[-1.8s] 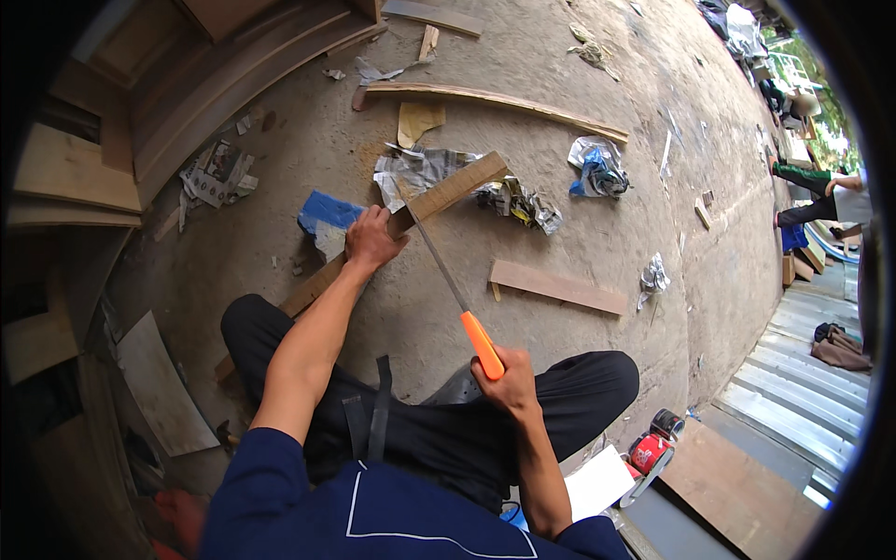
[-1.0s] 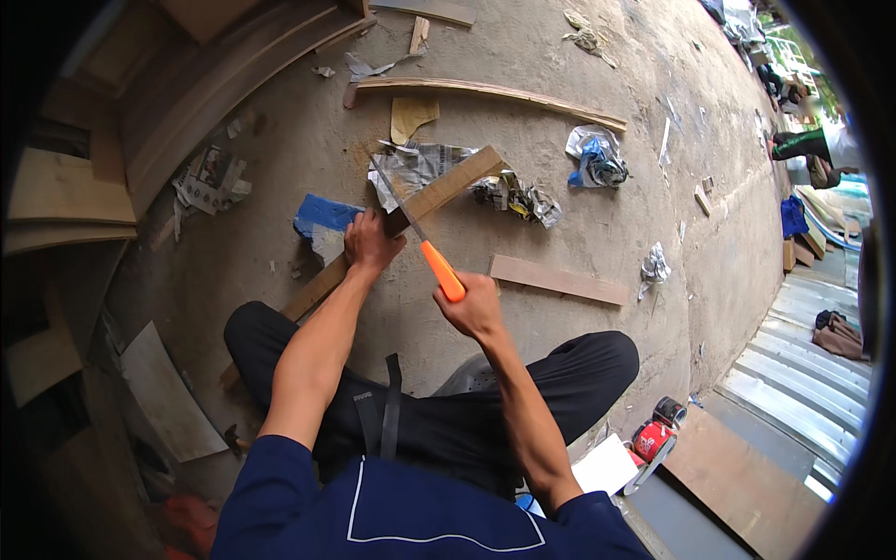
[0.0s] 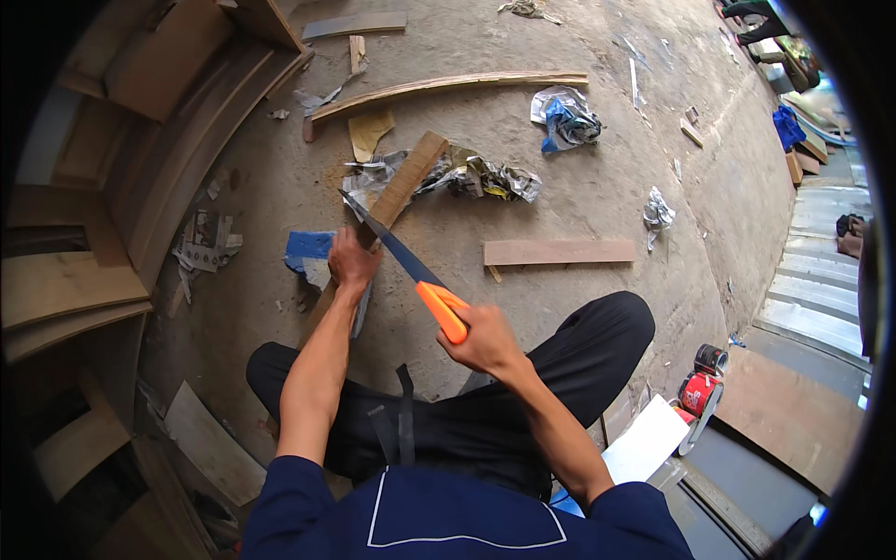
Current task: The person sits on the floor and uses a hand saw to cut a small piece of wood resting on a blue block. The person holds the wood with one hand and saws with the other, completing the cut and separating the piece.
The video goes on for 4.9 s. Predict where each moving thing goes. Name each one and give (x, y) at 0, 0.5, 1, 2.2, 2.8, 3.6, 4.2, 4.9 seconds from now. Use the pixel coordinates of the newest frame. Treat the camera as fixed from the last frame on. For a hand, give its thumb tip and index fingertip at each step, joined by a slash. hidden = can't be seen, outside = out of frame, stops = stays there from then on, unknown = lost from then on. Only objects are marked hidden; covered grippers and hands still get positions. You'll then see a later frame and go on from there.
hand saw with orange handle: (414, 267) (415, 264) (383, 237) (436, 287) (417, 261) (406, 254) (400, 248) (394, 236)
long brown wooden batten: (367, 234) (368, 233) (365, 228) (385, 236) stops
left hand: (377, 249)/(359, 235) (376, 248)/(359, 235) (370, 242)/(354, 232) (391, 254)/(374, 234) (396, 254)/(381, 243) stops
right hand: (429, 324)/(436, 310) (437, 317)/(446, 310) (404, 293)/(418, 286) (463, 338)/(471, 338) (447, 313)/(461, 317) (436, 290)/(453, 291) (425, 296)/(440, 297) (422, 287)/(435, 286)

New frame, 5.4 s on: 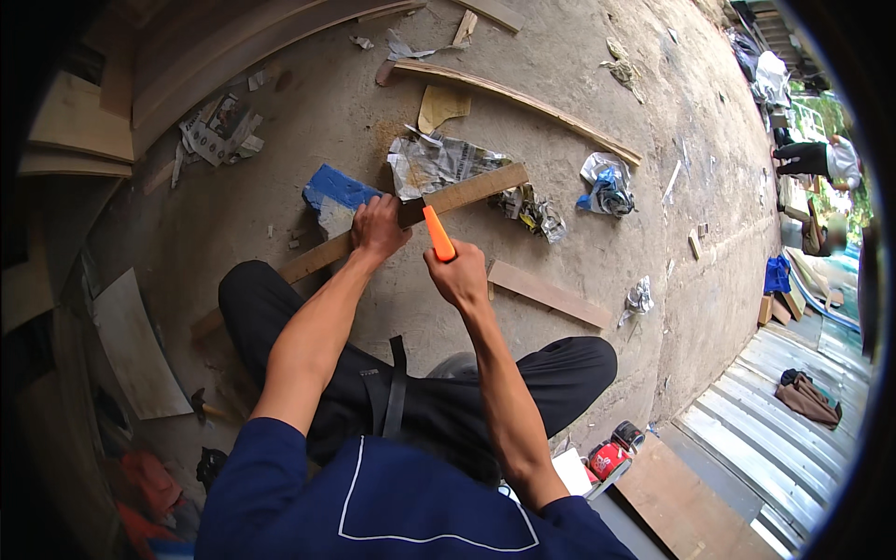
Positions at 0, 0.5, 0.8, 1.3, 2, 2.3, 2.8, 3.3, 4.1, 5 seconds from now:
hand saw with orange handle: (426, 207) (431, 224) (428, 223) (421, 204) (440, 257) (443, 267) (442, 268) (436, 246) (442, 269) (455, 281)
long brown wooden batten: (406, 214) (397, 218) (393, 220) stops
left hand: (405, 227)/(398, 210) (401, 231)/(383, 214) stops
right hand: (433, 262)/(442, 268) (435, 284)/(445, 288) (430, 278)/(442, 283) (426, 262)/(437, 268) (442, 314)/(452, 316) (440, 322)/(449, 321) (440, 327)/(451, 328) (433, 304)/(442, 306) (444, 330)/(451, 332) (457, 333)/(466, 336)

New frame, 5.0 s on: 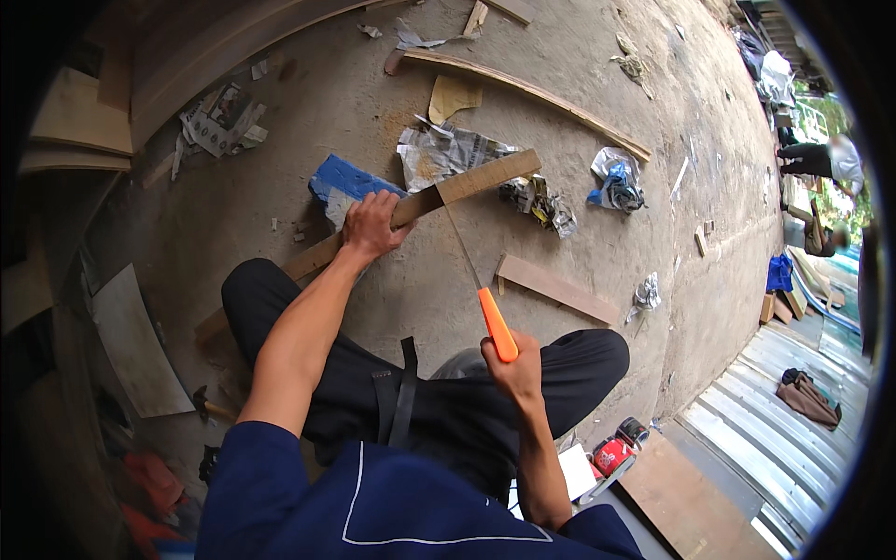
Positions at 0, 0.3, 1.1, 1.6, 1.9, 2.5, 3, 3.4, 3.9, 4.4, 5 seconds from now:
hand saw with orange handle: (476, 277) (450, 205) (455, 207) (456, 229) (446, 206) (468, 252) (463, 248) (462, 241) (461, 232) (506, 286) (613, 282)
long brown wooden batten: (405, 211) (410, 211) (407, 208) (401, 209) (405, 206) (395, 200) (400, 197) (391, 192) (392, 191) (395, 183) (394, 167)
left hand: (410, 222)/(395, 203) (416, 223)/(400, 204) (417, 218)/(400, 201) (410, 220)/(394, 202) (412, 220)/(398, 201) (407, 209)/(391, 194) (406, 208)/(388, 197) (402, 205)/(383, 194) (401, 202)/(381, 193) (402, 198)/(382, 186) (414, 177)/(390, 144)
right hand: (477, 331)/(486, 335) (459, 266)/(471, 273) (469, 268)/(480, 273) (466, 293)/(475, 295) (459, 267)/(469, 271) (481, 322)/(490, 323) (464, 313)/(473, 311) (467, 307)/(474, 302) (472, 297)/(481, 294) (521, 355)/(527, 350) (603, 320)/(596, 335)

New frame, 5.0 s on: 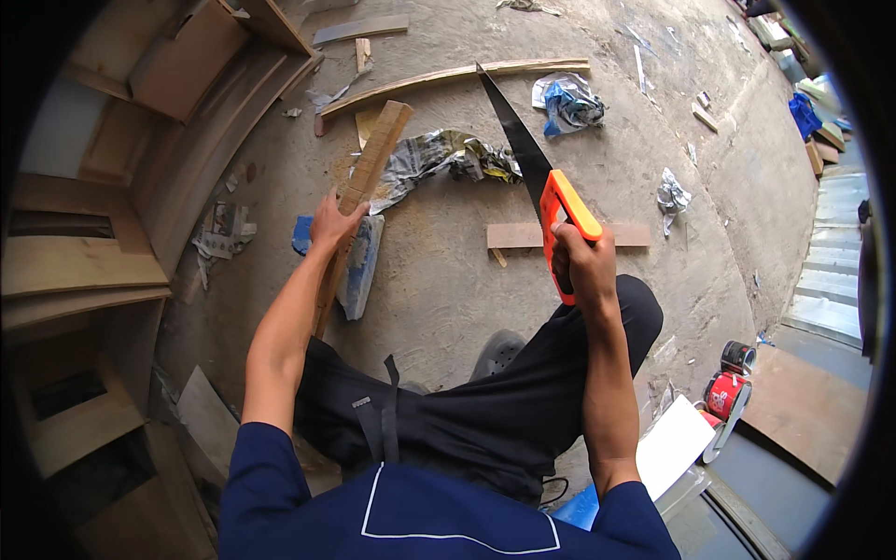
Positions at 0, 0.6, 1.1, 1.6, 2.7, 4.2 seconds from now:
hand saw with orange handle: (539, 179) (541, 170) (520, 174) (484, 170) (482, 177) (411, 251)
long brown wooden batten: (350, 204) (355, 188) (357, 209) (364, 211) (363, 228) (376, 222)
left hand: (367, 204)/(340, 189) (364, 186)/(349, 188) (360, 191)/(356, 202) (386, 204)/(352, 197) (368, 200)/(366, 207) (381, 214)/(370, 225)
right hand: (557, 225)/(560, 245) (551, 215)/(553, 234) (538, 225)/(542, 245) (512, 217)/(514, 236) (510, 223)/(515, 240) (437, 306)/(444, 303)

